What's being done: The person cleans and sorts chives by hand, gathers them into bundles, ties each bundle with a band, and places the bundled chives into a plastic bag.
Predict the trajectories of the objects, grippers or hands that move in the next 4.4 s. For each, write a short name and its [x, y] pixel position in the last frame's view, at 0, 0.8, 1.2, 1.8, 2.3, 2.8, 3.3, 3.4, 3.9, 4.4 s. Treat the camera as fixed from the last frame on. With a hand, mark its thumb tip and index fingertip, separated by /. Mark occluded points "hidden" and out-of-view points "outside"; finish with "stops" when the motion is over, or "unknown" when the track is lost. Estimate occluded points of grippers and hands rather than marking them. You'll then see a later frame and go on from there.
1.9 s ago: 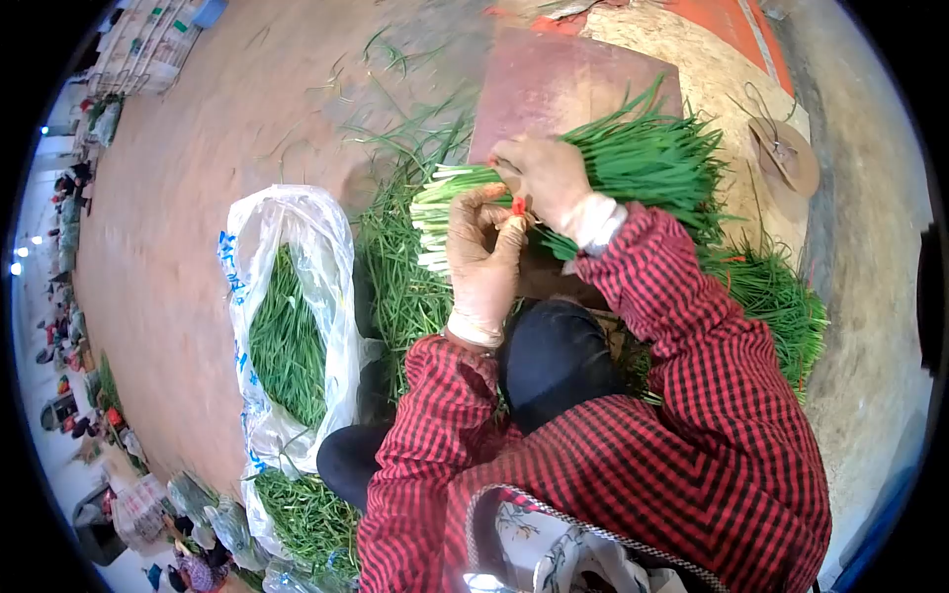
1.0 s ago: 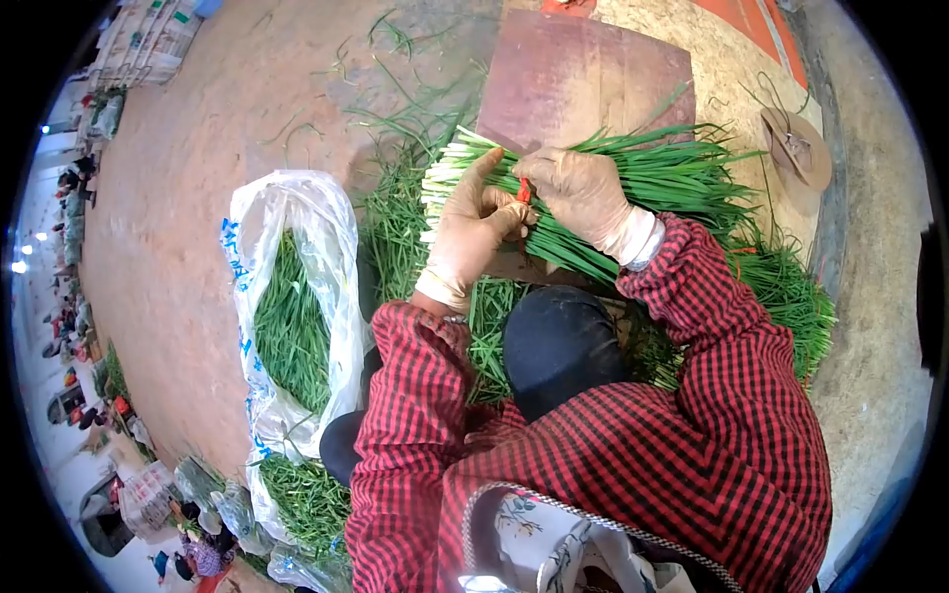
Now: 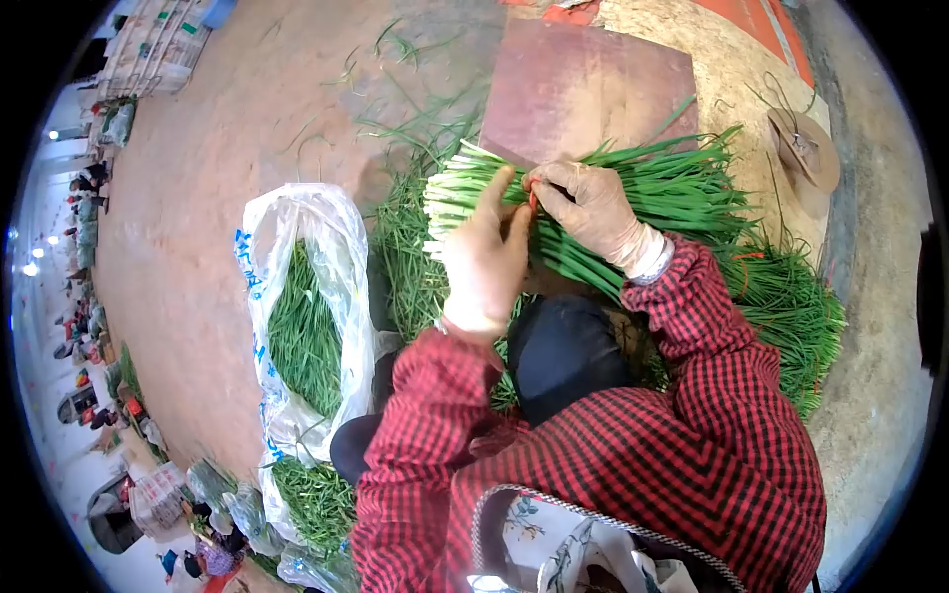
tied bundle of chives: [581, 205] [603, 173] [630, 162] [616, 176] [579, 126] [650, 124] [579, 151] [586, 151] [617, 187] [637, 180]
red tie band: [532, 196] [573, 179] [567, 199] [554, 199] [528, 171] [546, 155] [526, 194] [528, 194] [568, 248] [555, 225]
left hand: [520, 213]/[506, 171] [495, 189]/[488, 170] [565, 254]/[536, 151] [559, 242]/[538, 164] [560, 205]/[513, 141] [590, 243]/[568, 170] [541, 241]/[486, 197] [539, 247]/[486, 202] [582, 288]/[537, 182] [581, 264]/[576, 201]
right hand: [537, 189]/[533, 183] [583, 166]/[575, 173] [566, 207]/[563, 202] [679, 158]/[682, 145] [558, 266]/[559, 207] [567, 235]/[563, 205] [549, 206]/[548, 178] [542, 193]/[542, 156] [604, 252]/[609, 288] [651, 273]/[631, 274]

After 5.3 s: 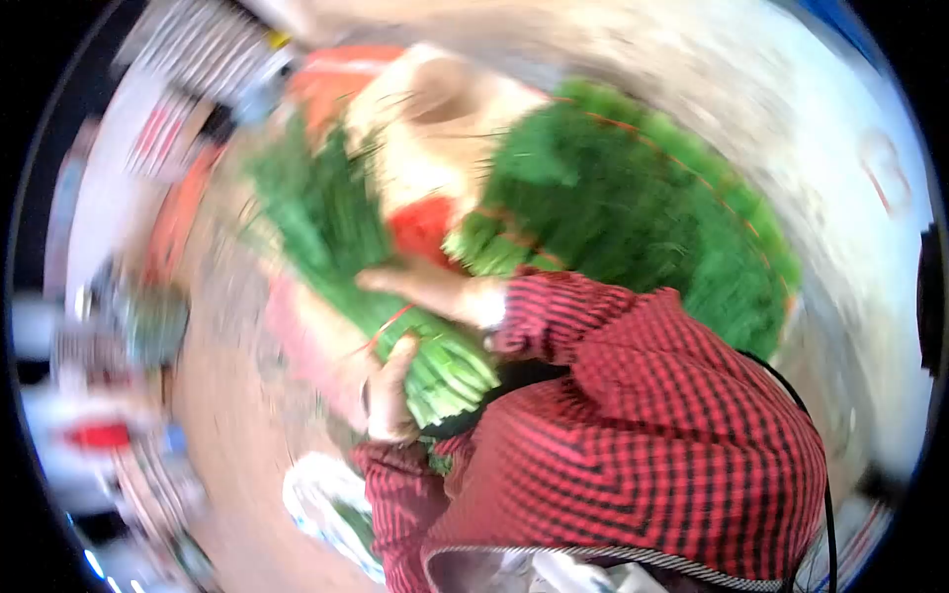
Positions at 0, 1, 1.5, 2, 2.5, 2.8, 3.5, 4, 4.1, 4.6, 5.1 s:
tied bundle of chives: [363, 282] [375, 448] [460, 521] [470, 549] [472, 548] [470, 547] [472, 548] [476, 553] [476, 554] [472, 546] [472, 546]
red tie band: [383, 329] [490, 385] [470, 487] [469, 520] [472, 529] [473, 531] [474, 535] [479, 537] [478, 537] [477, 526] [476, 526]
left hand: [409, 342]/[401, 320] [389, 542]/[393, 549] [670, 512]/[670, 510] [684, 378]/[692, 365] [659, 367]/[678, 371] [665, 348]/[674, 369] [654, 334]/[658, 347] [644, 372]/[647, 368] [677, 398]/[674, 388] [660, 376]/[662, 358] [686, 393]/[698, 415]
right hand: [361, 279]/[350, 263] [413, 510]/[412, 514] [479, 578]/[484, 570] outside/[515, 578] outside/[526, 579] outside/[521, 577] outside/[527, 576] stops

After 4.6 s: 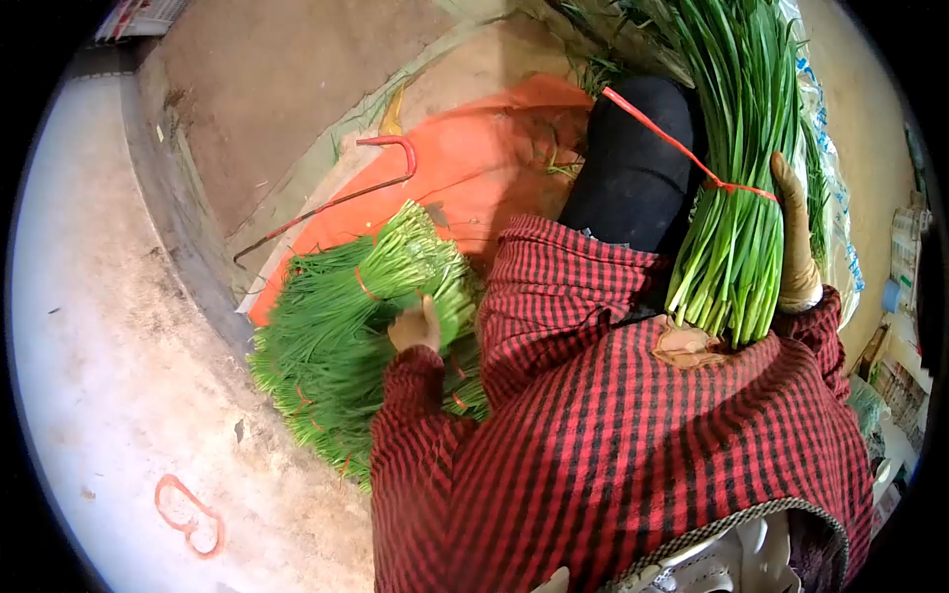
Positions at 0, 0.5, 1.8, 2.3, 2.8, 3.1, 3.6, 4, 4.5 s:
tied bundle of chives: [738, 156] [738, 157] [680, 54] [373, 284] stops
red tie band: [722, 185] [725, 188] hidden [388, 283] [388, 283] [388, 283] hidden hidden hidden
left hand: [429, 303]/[423, 315] [393, 284]/[373, 247] [441, 322]/[431, 318] [452, 320]/[435, 308] [362, 268]/[340, 237] [374, 234]/[344, 203] [364, 254]/[360, 264] [369, 238]/[360, 246] [534, 108]/[510, 81]

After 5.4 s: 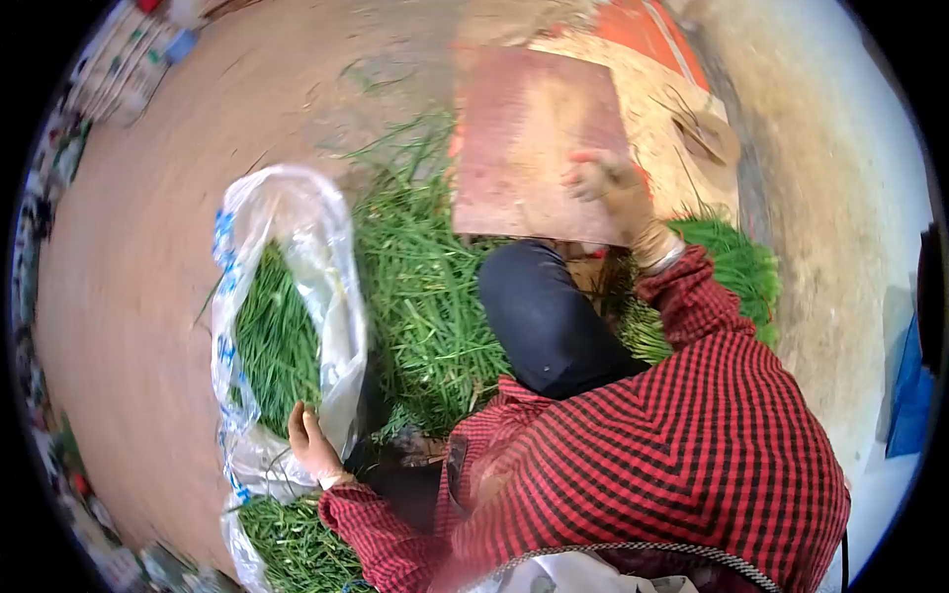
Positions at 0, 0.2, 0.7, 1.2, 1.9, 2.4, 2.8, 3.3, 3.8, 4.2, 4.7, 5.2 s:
red tie band: hidden hidden hidden hidden [612, 311] [682, 133] [559, 117] [549, 121] [539, 126] [531, 130] stops
clear plastic bag of chives with blue lettering: [285, 326] [285, 326] [285, 326] [285, 326] [285, 326] [285, 326] [285, 326] [285, 326] [259, 354] [294, 319] [300, 311] [298, 311]
loose bunch of chives: hidden hidden hidden hidden hidden hidden hidden hidden [249, 341] [249, 341] [271, 294] [285, 286]
left hand: [307, 415]/[301, 404] [339, 414]/[333, 404] [410, 378]/[400, 368] [432, 377]/[426, 366] [440, 381]/[431, 371] [435, 396]/[425, 386] [388, 419]/[379, 404] [286, 482]/[279, 468] [171, 381]/[166, 386] [270, 307]/[236, 303] [300, 272]/[258, 266] [311, 278]/[276, 276]
right hand: [583, 170]/[571, 159] [683, 195]/[678, 191] [671, 182]/[669, 194] [664, 207]/[662, 222] [613, 332]/[615, 342] [672, 140]/[661, 144] [565, 140]/[561, 135] [377, 237]/[358, 220] [257, 231]/[258, 219] [320, 267]/[334, 258] [321, 241]/[323, 239] [303, 237]/[312, 228]

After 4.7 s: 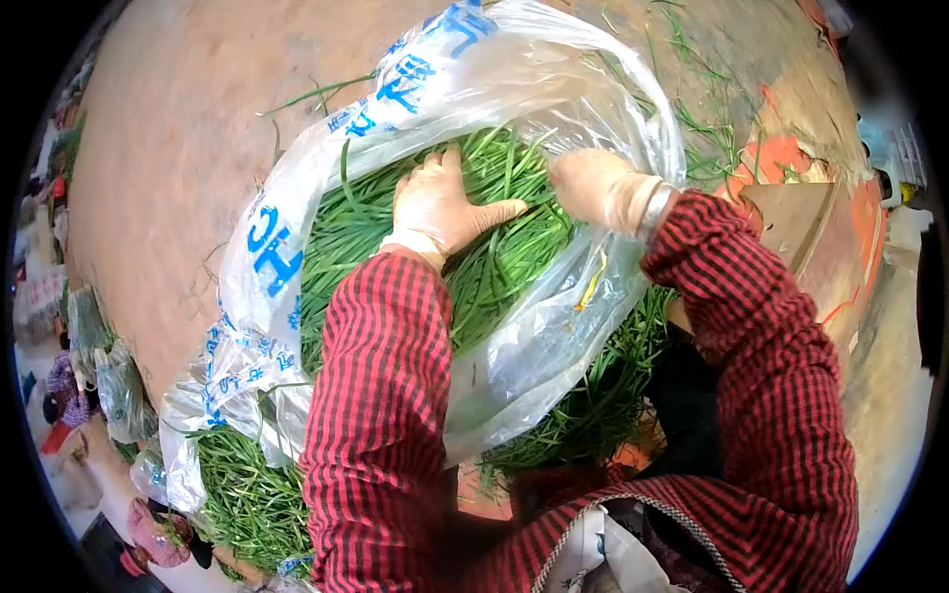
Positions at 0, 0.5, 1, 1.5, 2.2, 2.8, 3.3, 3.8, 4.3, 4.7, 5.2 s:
clear plastic bag of chives with blue lettering: [452, 237] [452, 238] [464, 237] [471, 246] [439, 266] [402, 275] [392, 262] stops
loose bunch of chives: [460, 215] [476, 207] [480, 221] [510, 230] [377, 323] [272, 588] outside outside outside outside outside
left hand: [518, 213]/[448, 138] [512, 220]/[459, 169] [457, 236]/[420, 183] [498, 265]/[426, 167] [358, 342]/[283, 298] outside outside outside outside outside [644, 582]/[659, 581]
right hand: [573, 195]/[566, 187] [550, 164]/[554, 153] [564, 99]/[534, 120] [528, 113]/[469, 128] [503, 188]/[482, 181] [502, 292]/[491, 237] outside outside outside outside [568, 583]/[560, 527]

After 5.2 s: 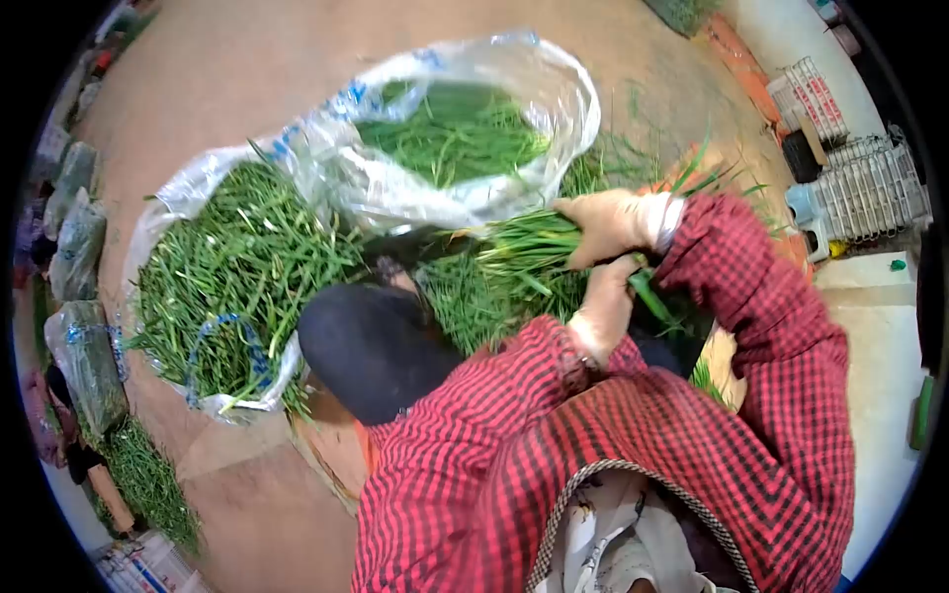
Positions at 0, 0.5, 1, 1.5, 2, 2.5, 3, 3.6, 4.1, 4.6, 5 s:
loose bunch of chives: [571, 237] [566, 253] [585, 238] [587, 237] [577, 215] [554, 265] [587, 254] [528, 305] [407, 310] [463, 308] [440, 309]
left hand: [641, 270]/[652, 257] [626, 251]/[644, 238] [659, 254]/[672, 244] [627, 270]/[640, 274] [599, 250]/[636, 266] [558, 250]/[588, 256] [596, 318]/[599, 320] [531, 401]/[524, 387] [408, 410]/[431, 407] [476, 397]/[489, 380] [441, 408]/[463, 400]
right hand: [577, 264]/[562, 206] [606, 268]/[598, 231] [622, 261]/[624, 238] [644, 243]/[628, 214] [629, 207]/[614, 180] [587, 350]/[590, 296] [626, 252]/[587, 245] [578, 169]/[566, 173] [606, 247]/[604, 234] [554, 247]/[545, 253] [581, 251]/[572, 219]

